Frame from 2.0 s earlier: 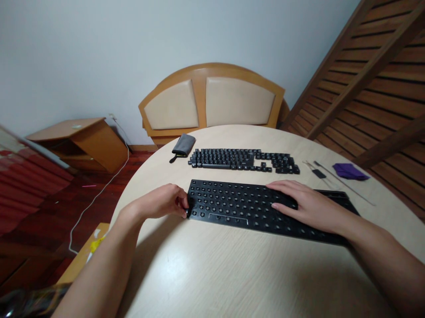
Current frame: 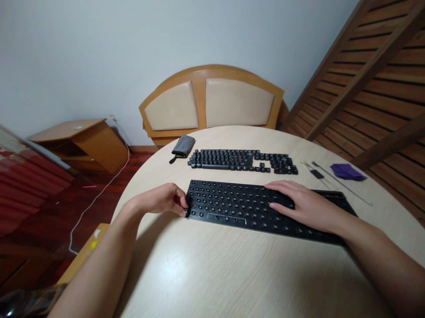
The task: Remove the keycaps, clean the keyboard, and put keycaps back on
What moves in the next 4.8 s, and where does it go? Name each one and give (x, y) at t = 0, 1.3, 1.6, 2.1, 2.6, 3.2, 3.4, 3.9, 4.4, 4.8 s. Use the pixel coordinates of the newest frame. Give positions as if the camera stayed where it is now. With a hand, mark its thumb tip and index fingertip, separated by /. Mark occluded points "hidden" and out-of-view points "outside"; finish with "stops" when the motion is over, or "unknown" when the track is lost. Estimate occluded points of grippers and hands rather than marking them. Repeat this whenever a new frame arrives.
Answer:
small black keycap: (193, 166) (192, 167) (187, 171) (197, 187) (195, 209) (194, 212) stops
left hand: (186, 217)/(185, 214) (192, 176)/(193, 164) (188, 175)/(192, 171) (194, 190)/(199, 187) (194, 213)/(197, 209) (192, 215)/(196, 213) (191, 215)/(196, 214) (193, 218)/(197, 215) stops
right hand: (270, 204)/(263, 189) (270, 205)/(264, 190) (270, 205)/(263, 189) (270, 205)/(264, 189) (270, 205)/(264, 189) (263, 224)/(252, 191) (262, 234)/(247, 193) stops

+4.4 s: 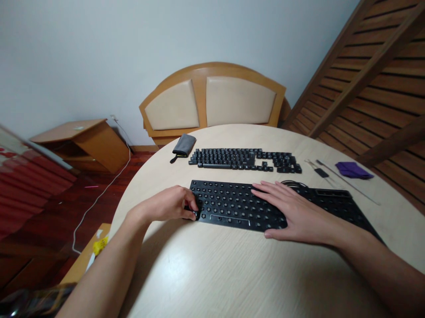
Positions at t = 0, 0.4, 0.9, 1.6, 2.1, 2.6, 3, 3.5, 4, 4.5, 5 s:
left hand: (196, 218)/(197, 215) (196, 218)/(198, 216) (196, 218)/(198, 217) (197, 218)/(196, 215) (197, 219)/(196, 216) (196, 217)/(197, 216) (197, 218)/(196, 217) (198, 219)/(197, 217) (196, 218)/(197, 216) (197, 177)/(200, 171) (196, 174)/(200, 163)

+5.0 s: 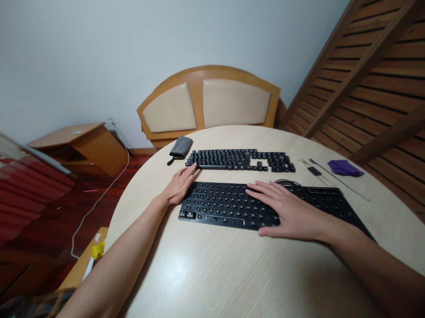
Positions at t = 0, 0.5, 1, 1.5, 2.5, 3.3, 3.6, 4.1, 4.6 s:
small black keycap: (197, 167) (197, 168) (188, 175) (198, 191) (199, 214) (200, 217) stops
left hand: (193, 176)/(196, 164) (193, 176)/(197, 165) (187, 177)/(191, 175) (195, 192)/(199, 190) (197, 216)/(201, 215) (197, 220)/(202, 219) (196, 219)/(200, 216) (198, 218)/(201, 217) (201, 220)/(200, 218)

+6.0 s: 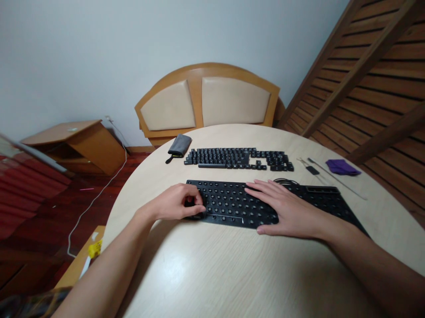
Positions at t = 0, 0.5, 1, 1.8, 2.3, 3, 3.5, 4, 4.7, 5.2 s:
black spacebar keycap: (212, 166) (212, 166) (210, 167) (230, 205) (229, 213) (230, 217) (230, 218) stops
left hand: (205, 209)/(201, 208) (208, 169)/(211, 164) (207, 170)/(209, 167) (219, 205)/(224, 201) (217, 214)/(223, 214) (219, 219)/(225, 216) (218, 220)/(224, 216) (219, 222)/(224, 217) (210, 221)/(211, 216) (211, 220)/(210, 220)
right hand: (257, 231)/(244, 191) (257, 231)/(244, 191) (257, 232)/(244, 191) (249, 208)/(238, 199) (246, 214)/(243, 211) (248, 220)/(246, 219) (245, 223)/(244, 219) (244, 222)/(240, 222) (244, 223)/(239, 224) (243, 224)/(240, 226)

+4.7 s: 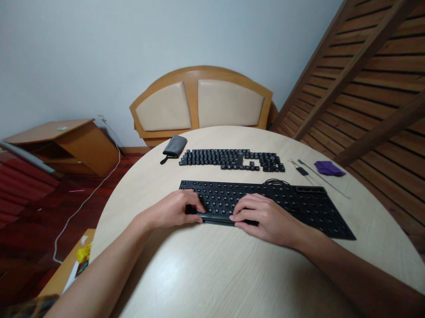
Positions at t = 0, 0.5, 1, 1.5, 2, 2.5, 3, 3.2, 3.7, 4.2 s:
black keyboard base: (254, 206) (254, 206) (254, 206) (254, 206) (254, 206) (254, 206) (250, 208) (246, 210) (240, 210) (240, 210)
black spacebar keycap: (220, 218) (220, 218) (220, 218) (220, 218) (219, 218) (220, 219) (217, 223) (214, 225) (209, 224) (209, 224)
left hand: (204, 221)/(204, 216) (205, 220)/(204, 220) (204, 220)/(203, 219) (203, 220)/(203, 219) (203, 220)/(204, 219) (204, 220)/(203, 218) (208, 213)/(203, 211) (219, 231)/(220, 200) (221, 236)/(223, 193) (214, 233)/(221, 192)
right hand: (237, 222)/(232, 223) (236, 223)/(233, 225) (236, 222)/(233, 225) (236, 222)/(233, 224) (238, 223)/(234, 226) (245, 222)/(232, 215) (243, 228)/(233, 222) (240, 231)/(229, 223) (231, 178)/(227, 172) (223, 171)/(222, 170)

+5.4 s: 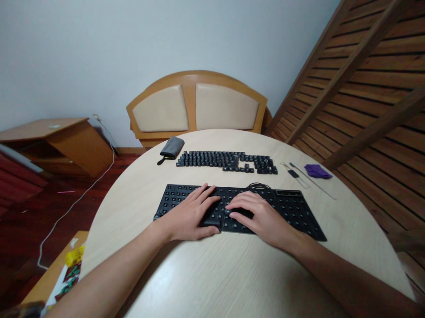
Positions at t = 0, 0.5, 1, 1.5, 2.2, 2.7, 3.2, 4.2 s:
small black keycap: (227, 210) (230, 208) (228, 213) (226, 222) (226, 225) stops
left hand: (218, 235)/(220, 199) (225, 214)/(230, 207) (228, 214)/(229, 218) (227, 225)/(226, 224) (226, 228)/(225, 222) (223, 230)/(221, 225) (224, 230)/(222, 225) (224, 233)/(223, 223)
right hand: (230, 214)/(227, 210) (234, 206)/(231, 209) (230, 214)/(228, 213) (229, 224)/(225, 221) (228, 227)/(227, 224) (227, 228)/(228, 227) (229, 227)/(228, 226) (231, 207)/(227, 205)

